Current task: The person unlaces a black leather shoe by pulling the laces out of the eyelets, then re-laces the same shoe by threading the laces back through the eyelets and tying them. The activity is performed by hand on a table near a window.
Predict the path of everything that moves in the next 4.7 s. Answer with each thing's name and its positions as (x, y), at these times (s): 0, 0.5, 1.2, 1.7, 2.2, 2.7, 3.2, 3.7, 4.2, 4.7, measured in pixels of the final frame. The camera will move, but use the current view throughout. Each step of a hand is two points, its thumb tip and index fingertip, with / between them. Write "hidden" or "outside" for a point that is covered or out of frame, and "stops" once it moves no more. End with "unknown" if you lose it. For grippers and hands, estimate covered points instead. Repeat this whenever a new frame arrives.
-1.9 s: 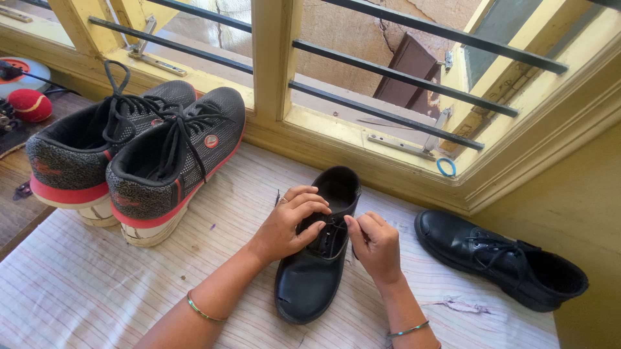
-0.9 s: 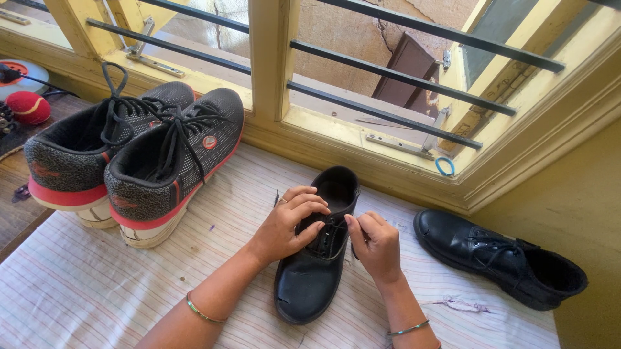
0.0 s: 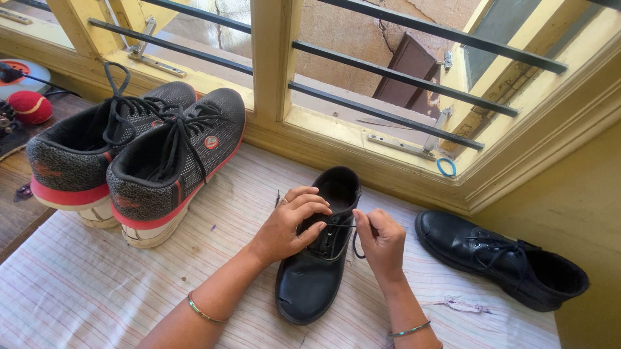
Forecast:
black shoelace: (335, 227) (336, 223) (327, 228) (325, 227) stops
left hand: (324, 226)/(327, 213) (321, 224)/(324, 212) (304, 220)/(307, 212) (303, 207)/(304, 202) (303, 208)/(304, 202) (300, 202)/(301, 197) (304, 216)/(308, 210) (309, 221)/(313, 213) (317, 222)/(309, 216) (306, 205)/(304, 207)
right hand: (355, 211)/(363, 230) (374, 208)/(376, 191) (388, 207)/(375, 216) (375, 214)/(360, 205) (350, 219)/(344, 212) (326, 229)/(331, 215) (332, 222)/(337, 221) (335, 221)/(340, 219) (330, 226)/(341, 229) (337, 220)/(345, 221)

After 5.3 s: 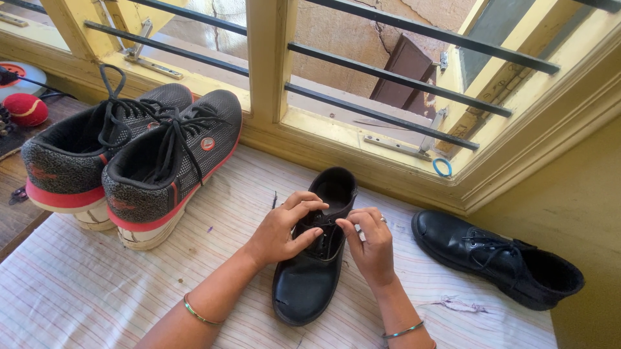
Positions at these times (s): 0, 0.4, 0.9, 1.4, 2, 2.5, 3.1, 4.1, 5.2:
left hand: (320, 231)/(324, 205) (320, 227)/(322, 209) (321, 227)/(320, 210) (319, 224)/(320, 209) (318, 222)/(321, 209) (321, 226)/(323, 213) (320, 232)/(319, 226) (314, 230)/(316, 221) (313, 232)/(313, 222)
right hand: (338, 220)/(348, 223) (322, 233)/(335, 235) (344, 215)/(355, 219) (344, 216)/(354, 222) (340, 220)/(349, 224) (332, 230)/(337, 230) (332, 227)/(334, 220) stops

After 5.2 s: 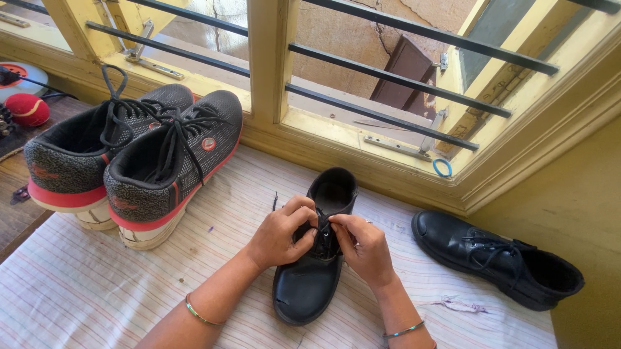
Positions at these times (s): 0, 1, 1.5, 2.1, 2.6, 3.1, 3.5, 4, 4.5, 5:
left hand: (313, 232)/(313, 222) (313, 237)/(319, 228) (319, 223)/(319, 201) (314, 215)/(318, 207) (320, 222)/(318, 207) stops
right hand: (333, 226)/(333, 219) (334, 226)/(332, 218) (332, 228)/(332, 219) (323, 235)/(332, 237) (359, 212)/(359, 221) (379, 215)/(358, 210) (346, 216)/(352, 221) (342, 218)/(356, 234) (350, 212)/(362, 230) (345, 220)/(357, 237)

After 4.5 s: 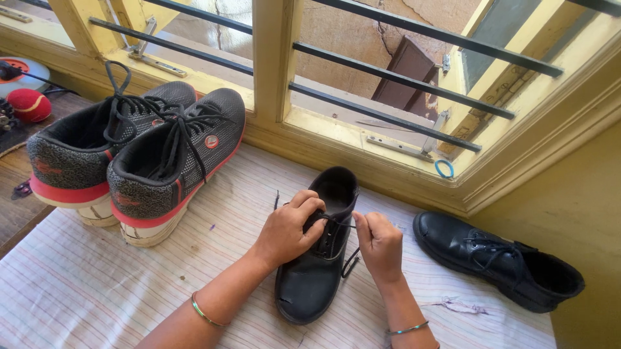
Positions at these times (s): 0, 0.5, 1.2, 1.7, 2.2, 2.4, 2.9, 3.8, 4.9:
black shoelace: (335, 225) (332, 227) (327, 221) (321, 225) (315, 223) (314, 223) (315, 222) (324, 224) (323, 227)
left hand: (323, 221)/(321, 207) (323, 220)/(321, 207) (312, 211)/(321, 204) (301, 215)/(315, 200) (303, 201)/(291, 214) (289, 190)/(291, 203) (305, 203)/(318, 183) (277, 178)/(291, 172) (315, 219)/(306, 217)
right hand: (353, 212)/(365, 230) (348, 220)/(360, 237) (411, 205)/(397, 203) (332, 229)/(334, 213) (328, 230)/(330, 215) (328, 230)/(331, 214) (337, 228)/(321, 208) (394, 208)/(401, 210) (338, 229)/(339, 227)

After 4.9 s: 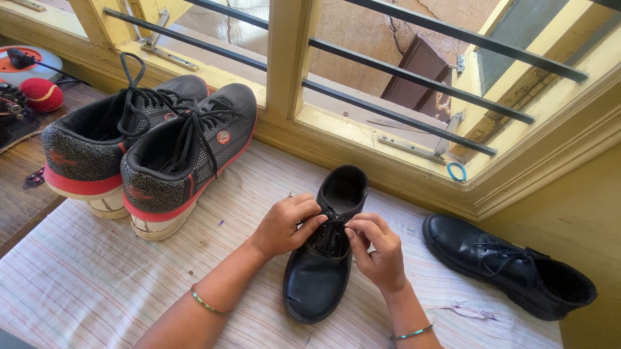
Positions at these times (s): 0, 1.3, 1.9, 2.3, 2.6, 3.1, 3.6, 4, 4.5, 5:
left hand: (324, 219)/(315, 216) (336, 227)/(335, 223) (316, 199)/(318, 192) (312, 193)/(315, 188) (299, 184)/(300, 182) (312, 222)/(304, 234) (305, 194)/(308, 203) (300, 193)/(303, 202) stops
right hand: (347, 230)/(349, 228) (358, 217)/(352, 221) (360, 216)/(355, 219) (365, 214)/(359, 213) (372, 211)/(366, 215) (398, 214)/(386, 210) (359, 218)/(369, 226) (365, 215)/(376, 230) (369, 215)/(379, 232) (372, 214)/(380, 233)

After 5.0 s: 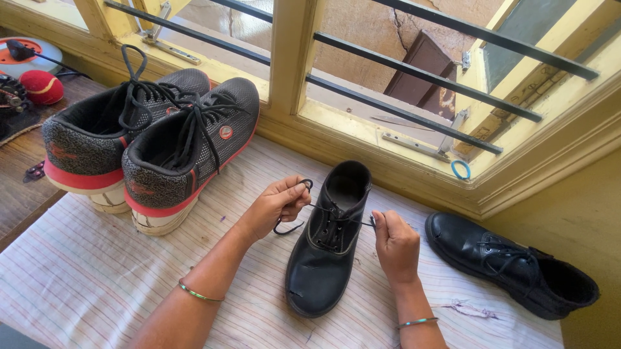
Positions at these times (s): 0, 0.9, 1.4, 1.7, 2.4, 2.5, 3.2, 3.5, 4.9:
black shoelace: (334, 219) (337, 222) (339, 223) (338, 223) (338, 225) (339, 224) (351, 217) (335, 222) (338, 224)
left hand: (302, 186)/(303, 195) (326, 222)/(333, 204) (334, 238)/(343, 203) (332, 236)/(340, 205) (331, 236)/(341, 205) (331, 235)/(341, 206) (332, 234)/(341, 207) (314, 210)/(319, 202) (323, 228)/(325, 224)
right hand: (374, 213)/(381, 232) (349, 226)/(351, 213) (350, 223)/(350, 217) (353, 223)/(351, 214) (353, 227)/(350, 214) (352, 226)/(351, 219) (458, 212)/(446, 206) (399, 206)/(408, 192) (354, 224)/(353, 208)

